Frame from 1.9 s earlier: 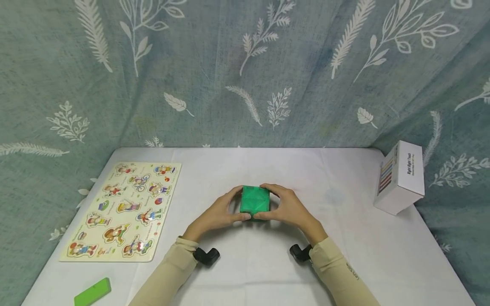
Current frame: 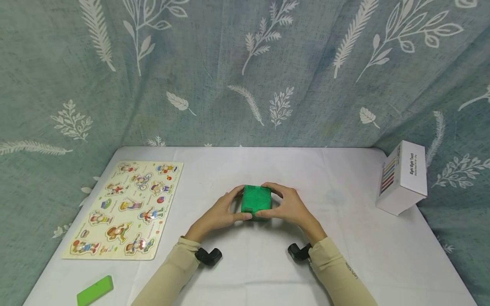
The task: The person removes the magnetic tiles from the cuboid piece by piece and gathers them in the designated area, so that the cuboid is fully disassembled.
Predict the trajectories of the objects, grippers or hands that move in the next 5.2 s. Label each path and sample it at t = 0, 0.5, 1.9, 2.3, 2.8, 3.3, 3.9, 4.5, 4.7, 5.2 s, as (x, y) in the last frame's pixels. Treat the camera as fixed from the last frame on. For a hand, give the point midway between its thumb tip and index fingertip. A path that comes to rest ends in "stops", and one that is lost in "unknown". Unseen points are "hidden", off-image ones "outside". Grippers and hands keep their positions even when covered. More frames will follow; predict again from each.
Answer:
stack of green magnetic tiles: (256, 203) (256, 203) (248, 204) (242, 204) stops
green square magnetic tile: (256, 197) (257, 197) (278, 185) (280, 187) (276, 193) (276, 191) (277, 188) (281, 175) (282, 171) (281, 170)
right hand: (249, 199) (250, 199) (270, 187) (271, 189) (268, 192) (268, 191) (269, 188) (274, 175) (274, 172) (269, 172)

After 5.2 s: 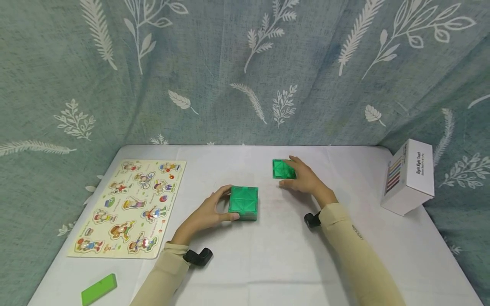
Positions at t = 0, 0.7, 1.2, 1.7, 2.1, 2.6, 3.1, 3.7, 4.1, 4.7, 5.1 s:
stack of green magnetic tiles: (243, 203) (250, 200) (254, 198) stops
green square magnetic tile: (243, 199) (250, 196) (254, 194) stops
left hand: (229, 199) (235, 196) stops
right hand: (271, 171) (249, 194) stops

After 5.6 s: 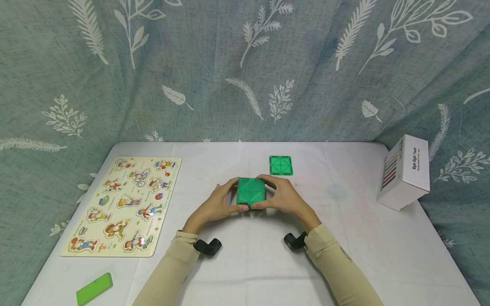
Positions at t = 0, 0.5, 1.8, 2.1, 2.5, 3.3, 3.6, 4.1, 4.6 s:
green square magnetic tile: (251, 190) (251, 191) (251, 190) (251, 190) (251, 189) (252, 188) (252, 188) (256, 178) (281, 171)

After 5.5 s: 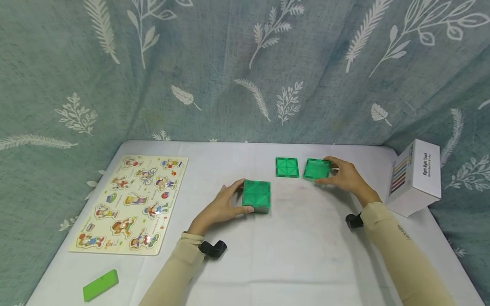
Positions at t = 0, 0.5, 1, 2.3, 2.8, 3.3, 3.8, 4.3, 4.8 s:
right hand: (310, 170) (312, 169) (312, 168) (312, 168) (310, 164) (304, 164) (274, 174) (254, 193) (252, 194)

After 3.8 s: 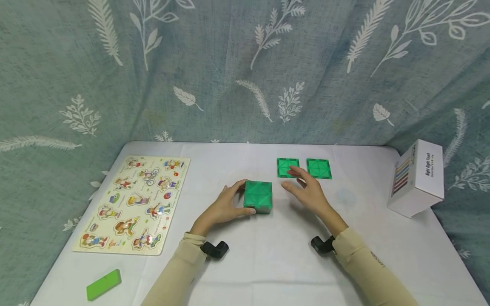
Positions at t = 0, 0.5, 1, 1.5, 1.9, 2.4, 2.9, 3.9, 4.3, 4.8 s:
right hand: (276, 175) (255, 194) stops

